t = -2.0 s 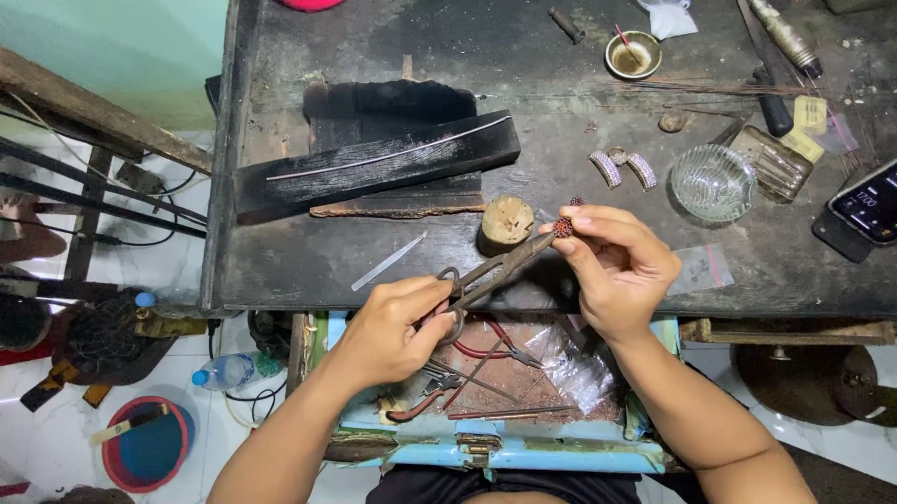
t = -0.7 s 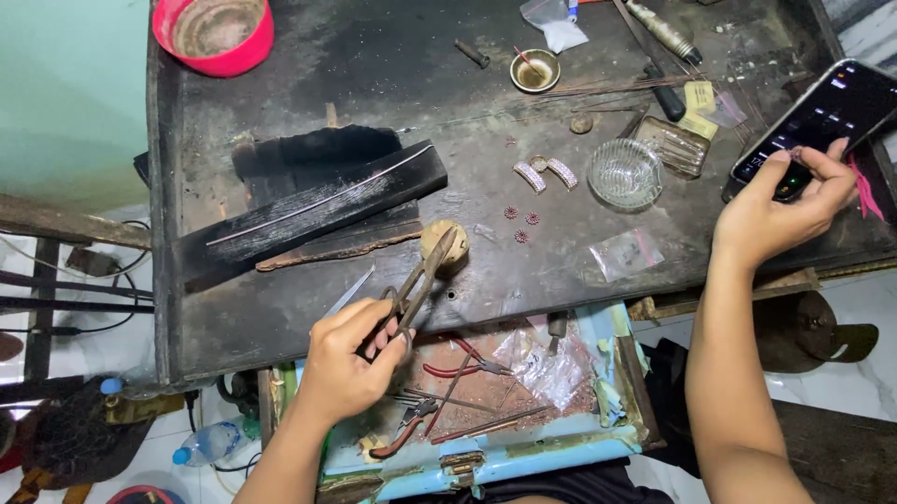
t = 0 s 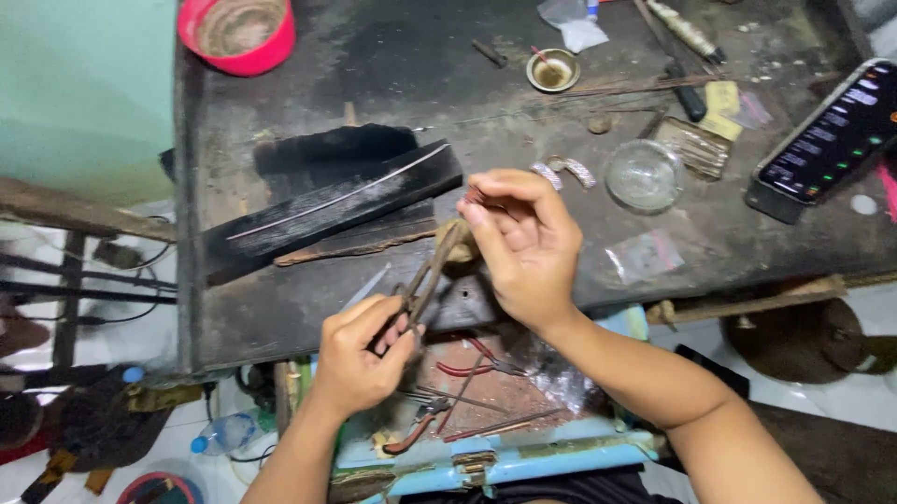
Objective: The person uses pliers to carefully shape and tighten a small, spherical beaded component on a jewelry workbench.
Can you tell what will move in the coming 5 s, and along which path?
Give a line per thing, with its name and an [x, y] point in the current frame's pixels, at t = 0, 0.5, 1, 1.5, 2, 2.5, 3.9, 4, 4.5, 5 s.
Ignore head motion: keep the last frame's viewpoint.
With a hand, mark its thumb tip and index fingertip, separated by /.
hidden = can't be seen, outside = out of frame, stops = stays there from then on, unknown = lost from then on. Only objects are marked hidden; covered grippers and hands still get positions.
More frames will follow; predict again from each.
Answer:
long metal shear-like pliers: [426, 276] [441, 283] [445, 287] [442, 286] stops
small reddish beaded sphere: [474, 195] [487, 220] stops
right hand: [473, 211]/[483, 191] [494, 228]/[506, 211] [502, 224]/[510, 211] [492, 227]/[507, 213] [487, 231]/[504, 216] [488, 232]/[503, 218] [487, 232]/[502, 218] [486, 232]/[501, 217] [486, 237]/[498, 217] [489, 227]/[504, 212]

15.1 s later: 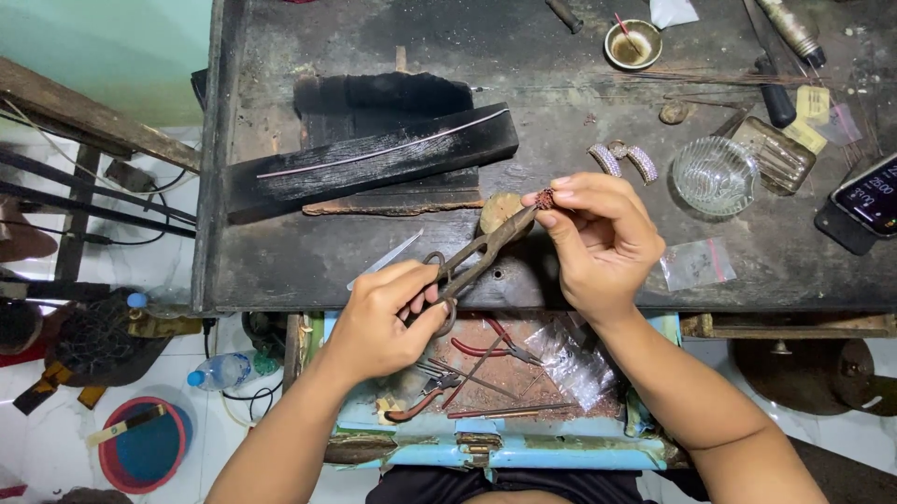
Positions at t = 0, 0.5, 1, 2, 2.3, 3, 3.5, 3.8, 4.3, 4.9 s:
long metal shear-like pliers: [478, 256] [477, 259] [471, 249] [464, 240] stops
small reddish beaded sphere: [544, 199] [540, 202] [533, 187] [514, 180] [515, 180] [519, 181] stops
left hand: [449, 299]/[435, 301] [441, 299]/[430, 308] [437, 293]/[443, 292] [437, 294]/[440, 284] stops
right hand: [543, 206]/[562, 199] [537, 205]/[555, 198] [537, 210]/[574, 172] [889, 178]/outside [886, 170]/outside [849, 193]/outside [853, 189]/outside [876, 194]/outside [871, 189]/outside [873, 189]/outside

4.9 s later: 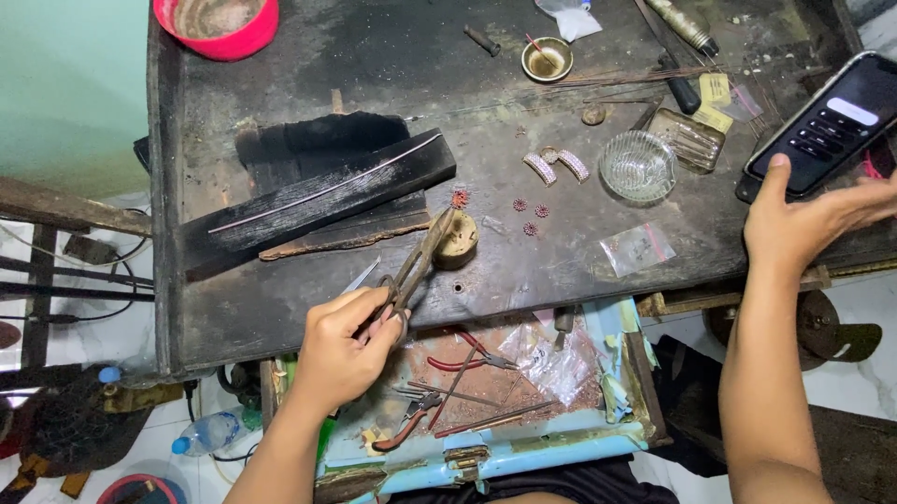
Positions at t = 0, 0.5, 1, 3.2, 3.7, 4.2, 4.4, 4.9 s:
long metal shear-like pliers: [418, 262] [418, 263] [417, 262] [405, 268] [413, 269] [404, 265] [402, 273] [436, 288]
small reddish beaded sphere: [460, 199] [460, 200] [460, 199] [454, 196] [462, 199] [448, 192] [443, 202] [489, 231]
black smartphone with stand: [827, 126] [827, 126] [830, 126] outside outside [412, 2] stops
left hand: [394, 317]/[396, 307] [395, 318]/[397, 308] [395, 317]/[396, 300] [382, 316]/[369, 331] [386, 316]/[375, 330] [389, 306]/[377, 316] [388, 316]/[382, 322] [410, 328]/[403, 336]
right hand: [781, 156]/outside [783, 163]/outside [769, 153]/outside outside outside unknown

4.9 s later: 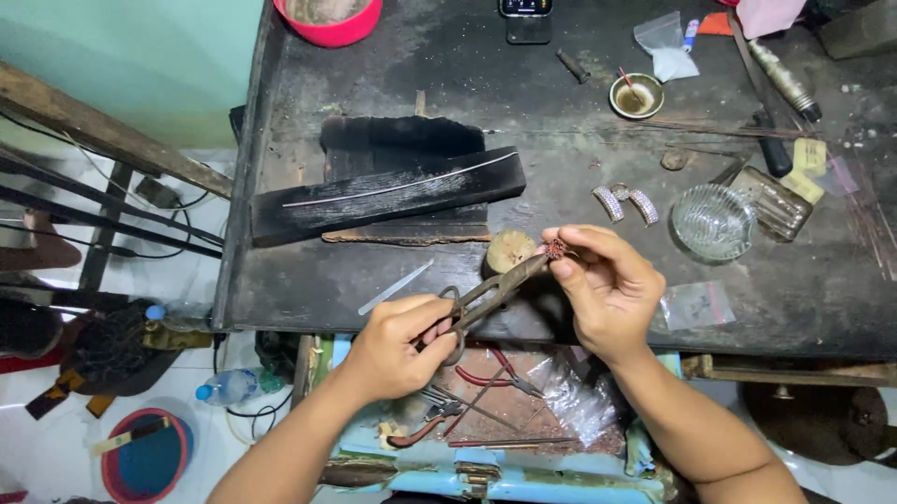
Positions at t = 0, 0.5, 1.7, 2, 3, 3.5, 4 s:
left hand: [456, 328]/[449, 334] [457, 332]/[450, 330] [455, 336]/[443, 338] [456, 337]/[442, 339] [441, 338]/[453, 327] [448, 336]/[445, 332] [451, 337]/[442, 337]
right hand: [556, 258]/[565, 231] [563, 260]/[571, 241] [562, 260]/[578, 247] [559, 261]/[576, 247] [556, 264]/[573, 253] [559, 261]/[574, 247] [557, 258]/[576, 245]

